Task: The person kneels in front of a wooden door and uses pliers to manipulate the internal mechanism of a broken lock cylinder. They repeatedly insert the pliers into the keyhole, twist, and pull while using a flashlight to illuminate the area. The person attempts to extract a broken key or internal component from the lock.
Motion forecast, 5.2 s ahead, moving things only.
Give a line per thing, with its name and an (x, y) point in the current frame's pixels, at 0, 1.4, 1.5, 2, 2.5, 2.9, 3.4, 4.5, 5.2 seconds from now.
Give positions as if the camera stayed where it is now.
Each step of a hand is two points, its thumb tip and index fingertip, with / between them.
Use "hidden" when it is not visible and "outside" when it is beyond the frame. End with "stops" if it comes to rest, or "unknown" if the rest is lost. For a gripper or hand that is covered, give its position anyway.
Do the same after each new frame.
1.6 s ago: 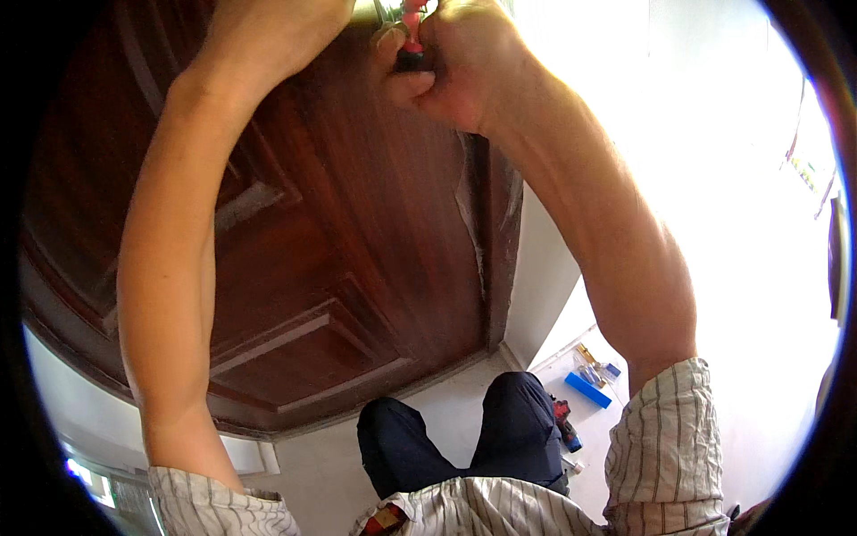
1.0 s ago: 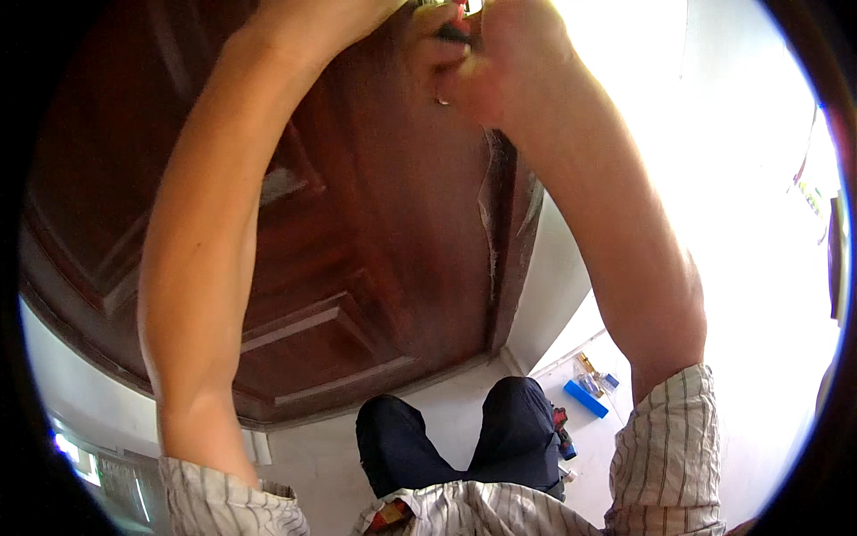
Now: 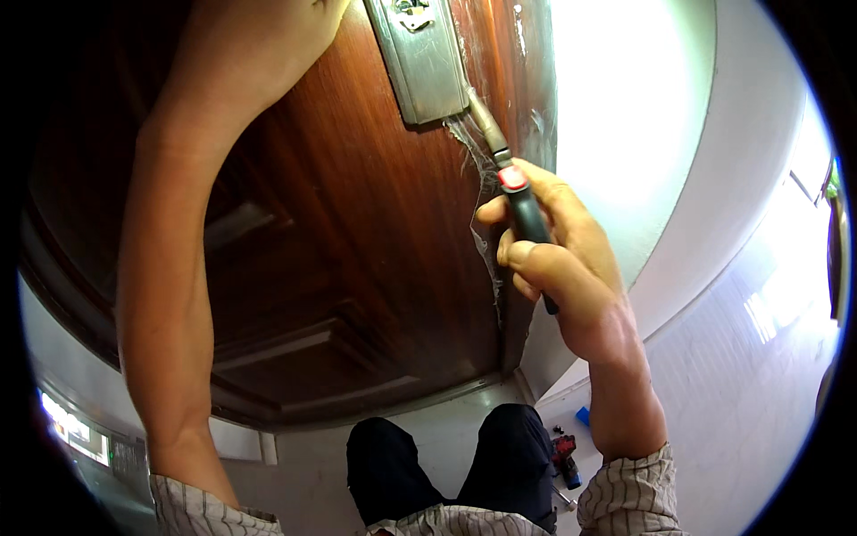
red and black needle-nose pliers: (513, 181) (450, 103) (447, 99) (396, 70) (413, 97) (437, 116) (394, 59) (451, 113) (453, 117)
flat black flashlight: hidden outside outside outside outside outside hidden hidden (334, 5)
right hand: (521, 248)/(510, 172) (455, 148)/(444, 155) (452, 134)/(444, 150) (417, 38)/(400, 89) (427, 78)/(417, 114) (422, 147)/(437, 163) (418, 35)/(401, 81) (428, 146)/(450, 157) (431, 162)/(448, 177)

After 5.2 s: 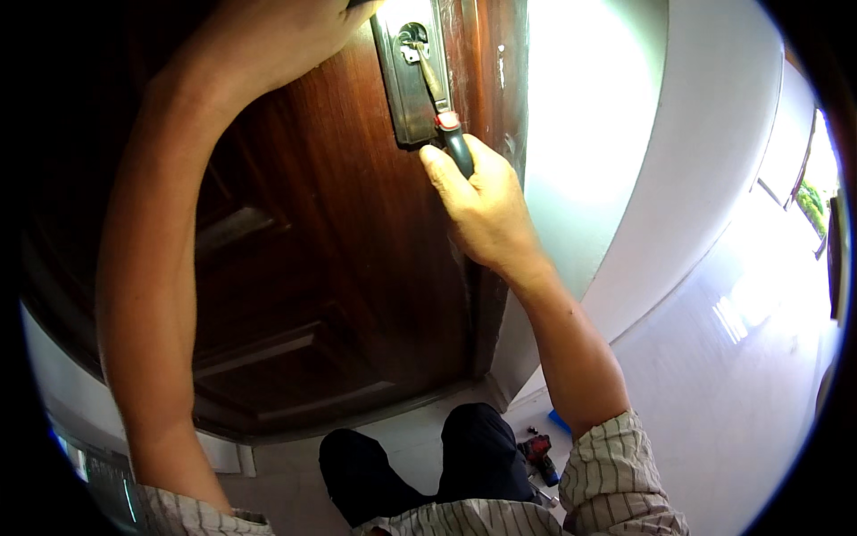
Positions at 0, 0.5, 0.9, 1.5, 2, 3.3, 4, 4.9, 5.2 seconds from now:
red and black needle-nose pliers: (447, 121) (448, 120) (451, 120) (459, 119) (453, 127) (463, 94) (427, 76) (440, 82) (445, 82)
flat black flashlight: (362, 3) (345, 23) (367, 19) (396, 15) (422, 12) (473, 35) hidden outside outside
left hand: outside (384, 1)/outside outside outside outside (340, 23)/outside (376, 37)/outside outside outside
right hand: (426, 160)/(438, 176) (427, 159)/(444, 172) (431, 161)/(443, 174) (446, 159)/(460, 178) (443, 167)/(463, 164) (481, 60)/(452, 97) (452, 26)/(403, 34) (426, 61)/(416, 75) (429, 51)/(416, 56)

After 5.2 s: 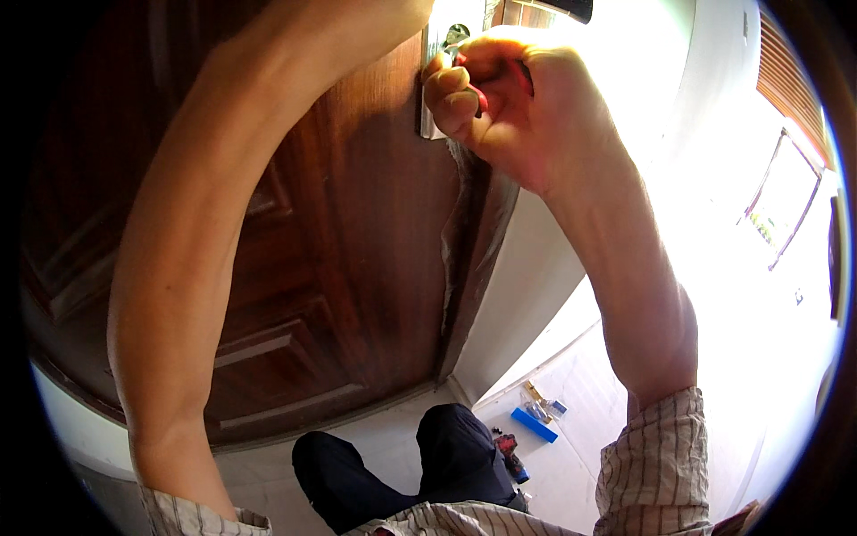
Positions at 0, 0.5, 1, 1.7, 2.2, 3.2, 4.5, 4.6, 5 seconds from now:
red and black needle-nose pliers: (485, 75) (493, 67) (478, 71) (483, 78) (517, 99) (566, 80) (511, 82) (498, 80) (502, 71)
flat black flashlight: (562, 7) (529, 2) hidden hidden hidden outside (604, 2) (604, 1) hidden
right hand: (475, 44)/(464, 46) (521, 47)/(474, 42) (475, 38)/(467, 50) (468, 57)/(481, 65) (534, 67)/(494, 92) (580, 132)/(549, 112) (556, 81)/(501, 109) (537, 79)/(487, 105) (526, 58)/(486, 78)

